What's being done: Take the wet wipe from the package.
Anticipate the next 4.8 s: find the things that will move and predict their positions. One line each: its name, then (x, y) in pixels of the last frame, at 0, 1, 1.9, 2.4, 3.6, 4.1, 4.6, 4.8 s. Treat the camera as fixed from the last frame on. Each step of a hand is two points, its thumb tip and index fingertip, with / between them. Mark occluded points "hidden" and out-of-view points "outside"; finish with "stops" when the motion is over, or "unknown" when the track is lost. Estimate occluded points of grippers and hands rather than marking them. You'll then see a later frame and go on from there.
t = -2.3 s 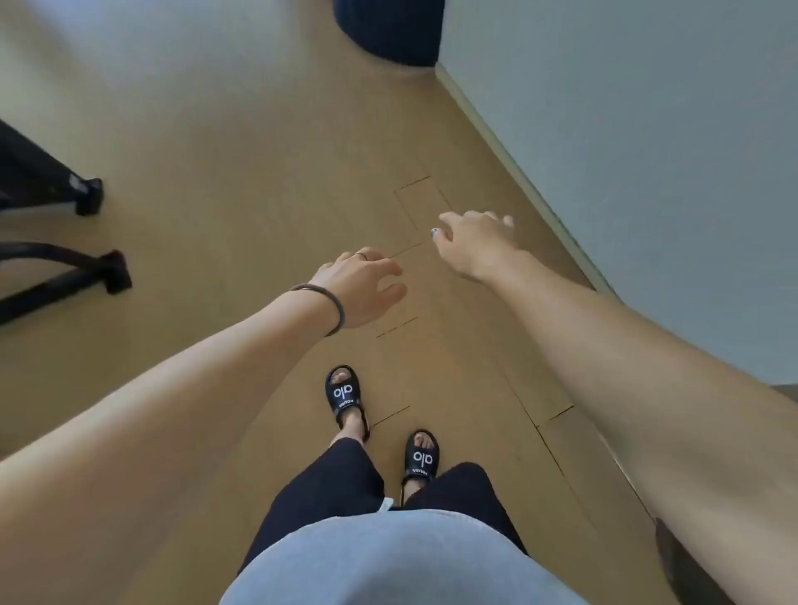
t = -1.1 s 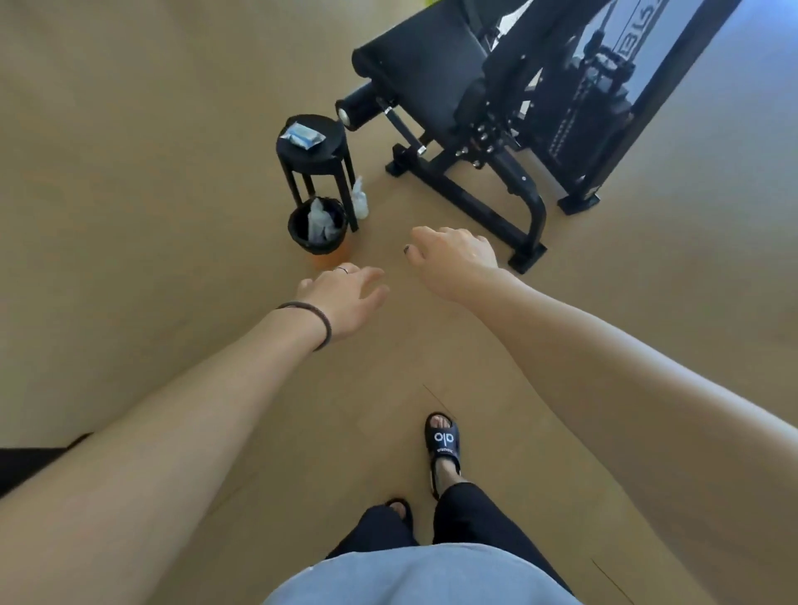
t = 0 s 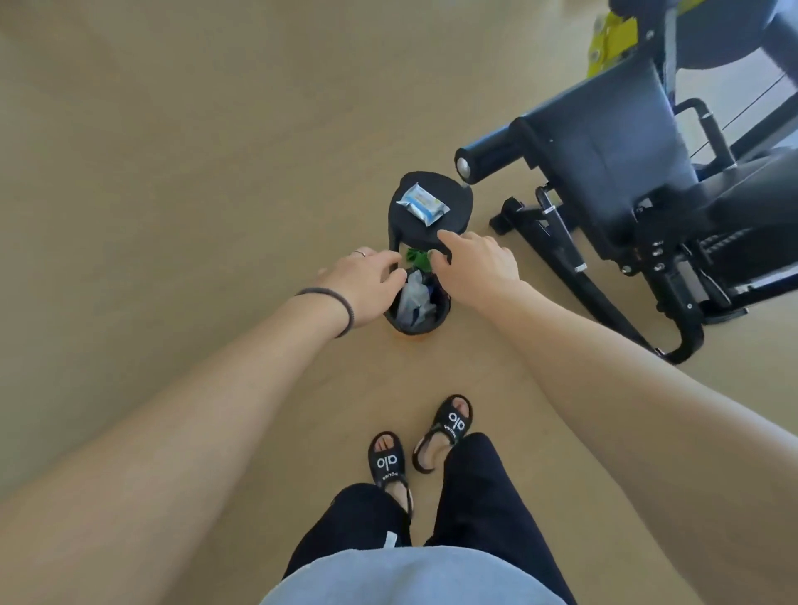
left hand: (397, 268)/(398, 256) (418, 205)/(418, 199) (429, 193)/(428, 195) (414, 189)/(421, 195) (428, 195)/(434, 190) (422, 187)/(421, 191) stops
right hand: (436, 248)/(442, 242) (427, 219)/(436, 209) (432, 217)/(436, 205) stops

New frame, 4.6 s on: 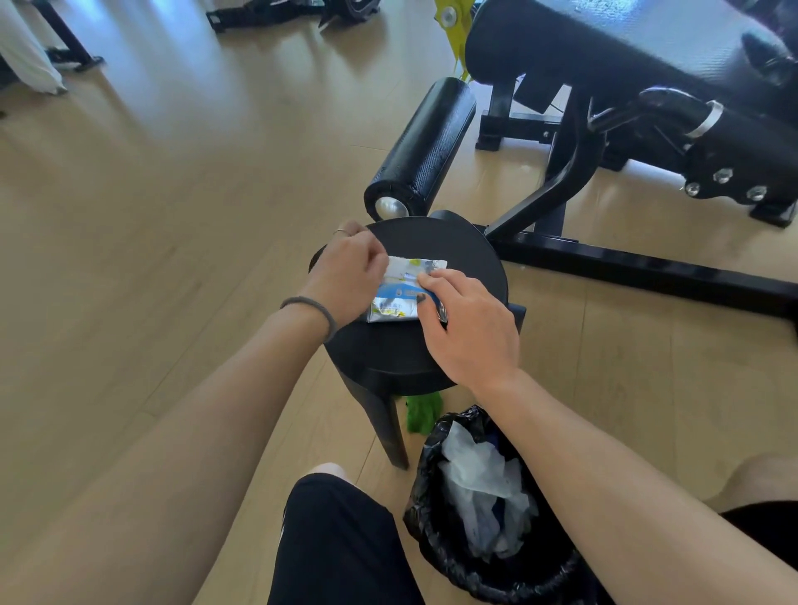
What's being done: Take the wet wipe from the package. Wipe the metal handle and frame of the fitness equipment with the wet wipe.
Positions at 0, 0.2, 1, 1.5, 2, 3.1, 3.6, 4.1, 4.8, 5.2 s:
white wet wipe: (394, 266) (388, 264) (338, 237) (402, 294) (404, 281) hidden hidden hidden hidden hidden
left hand: (377, 249)/(378, 261) (376, 247)/(378, 255) (327, 209)/(338, 221) (409, 267)/(395, 288) (414, 242)/(399, 268) unknown
right hand: (427, 295)/(424, 278) (425, 295)/(425, 278) (426, 296)/(425, 279) (437, 285)/(428, 262) (451, 254)/(431, 276) unknown

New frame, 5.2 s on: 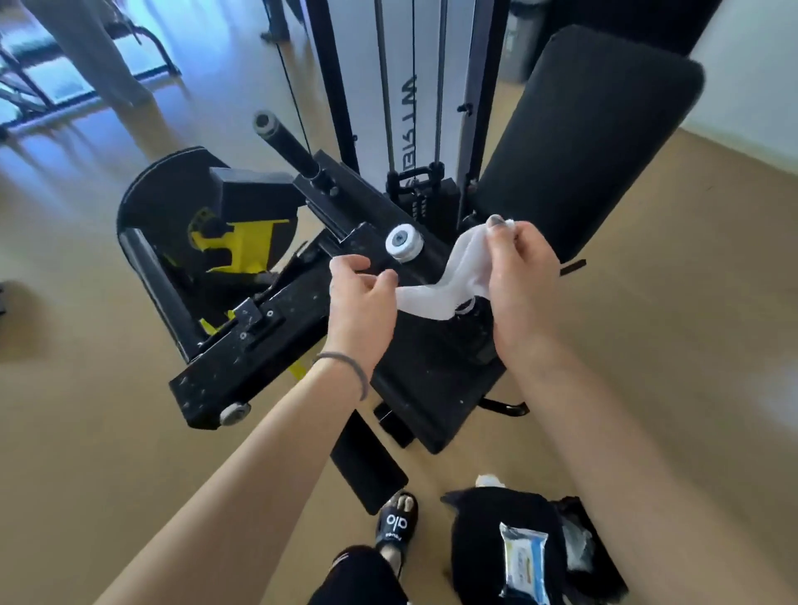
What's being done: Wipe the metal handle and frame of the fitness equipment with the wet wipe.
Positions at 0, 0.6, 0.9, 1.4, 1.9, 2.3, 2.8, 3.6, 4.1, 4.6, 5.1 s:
white wet wipe: (451, 279) (413, 290) (403, 278) (415, 287) (422, 277) (422, 267) (451, 256) (479, 308) (457, 333) (448, 319) (447, 343)
left hand: (386, 268)/(374, 262) (401, 228)/(404, 220) (372, 183)/(390, 214) (410, 191)/(408, 224) (428, 284)/(393, 235) (414, 265)/(373, 285) (445, 236)/(429, 236) (481, 284)/(474, 279) (452, 310)/(460, 301) (453, 329)/(453, 293) (435, 337)/(444, 305)
right hand: (495, 222)/(487, 253) (449, 220)/(397, 251) (445, 217)/(409, 274) (458, 225)/(413, 276) (494, 210)/(423, 221) (478, 230)/(415, 228) (499, 238)/(479, 209) (527, 274)/(485, 281) (531, 281)/(507, 268) stops

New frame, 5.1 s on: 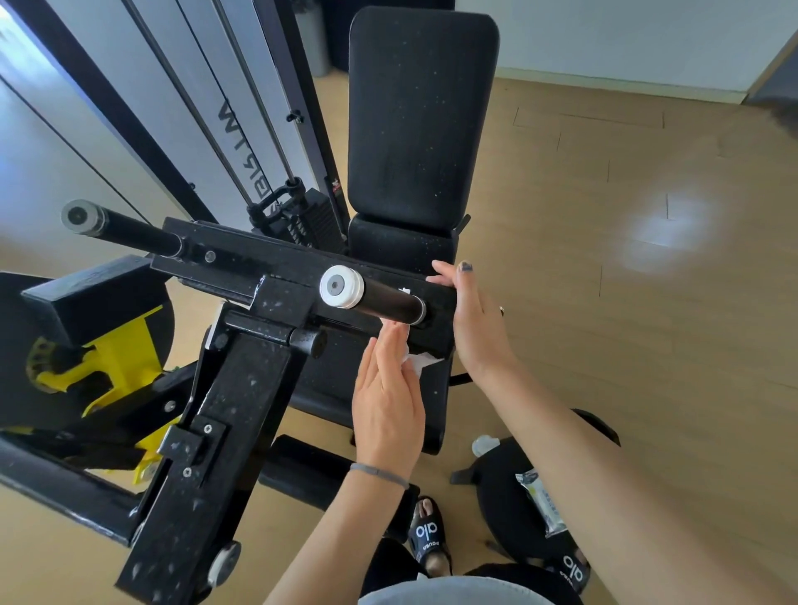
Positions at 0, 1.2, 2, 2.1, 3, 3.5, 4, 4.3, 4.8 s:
white wet wipe: (416, 357) (447, 336) (474, 302) (472, 307) (440, 326) (411, 285) (412, 290) (434, 342) (392, 286)
left hand: (403, 358)/(395, 322) (446, 372)/(475, 328) (459, 359)/(480, 314) (453, 362)/(486, 319) (356, 263)/(394, 285) (357, 274)/(393, 288) (360, 269)/(389, 278) (390, 320)/(359, 283) (329, 289)/(337, 276)
right hand: (467, 264)/(433, 261) (535, 281)/(497, 273) (503, 277)/(476, 268) (501, 293)/(473, 283) (468, 256)/(449, 251) (437, 261)/(408, 264) (406, 233)/(375, 275) (387, 236)/(338, 292) (424, 251)/(375, 265)

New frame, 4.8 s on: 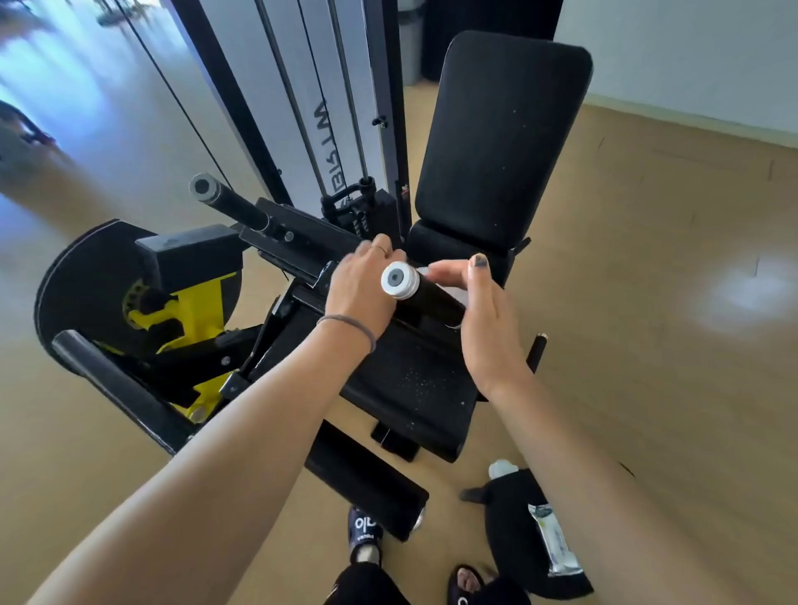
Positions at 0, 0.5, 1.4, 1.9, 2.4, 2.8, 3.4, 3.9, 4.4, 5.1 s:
white wet wipe: (443, 289) (403, 260) (408, 323) (341, 276) (385, 281) (372, 268) (397, 279) (420, 284) (406, 289) (295, 253)
left hand: (385, 282)/(394, 272) (377, 256)/(367, 263) (388, 302)/(384, 307) (312, 266)/(318, 270) (367, 271)/(367, 278) (348, 252)/(351, 261) (376, 253)/(393, 250) (402, 262)/(420, 260) (391, 267)/(427, 250) (279, 263)/(299, 240)
right hand: (478, 262)/(431, 266) (467, 264)/(437, 310) (453, 254)/(419, 300) (457, 259)/(424, 299) (457, 262)/(426, 295) (457, 262)/(426, 298) (452, 269)/(423, 303) (459, 275)/(429, 306) (451, 274)/(427, 304) (308, 221)/(317, 197)

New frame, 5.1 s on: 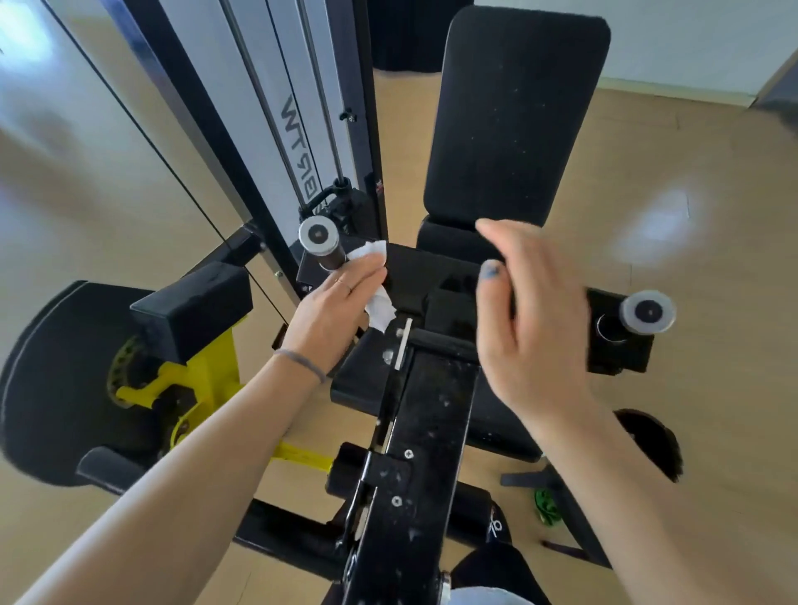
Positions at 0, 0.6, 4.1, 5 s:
white wet wipe: (374, 287) (395, 308) (357, 306) (339, 219)
left hand: (353, 302)/(379, 270) (377, 318)/(389, 298) (342, 306)/(350, 297) (356, 261)/(337, 222)
right hand: (500, 259)/(489, 225) (442, 275)/(451, 250) (442, 275)/(455, 256) (445, 274)/(455, 257)

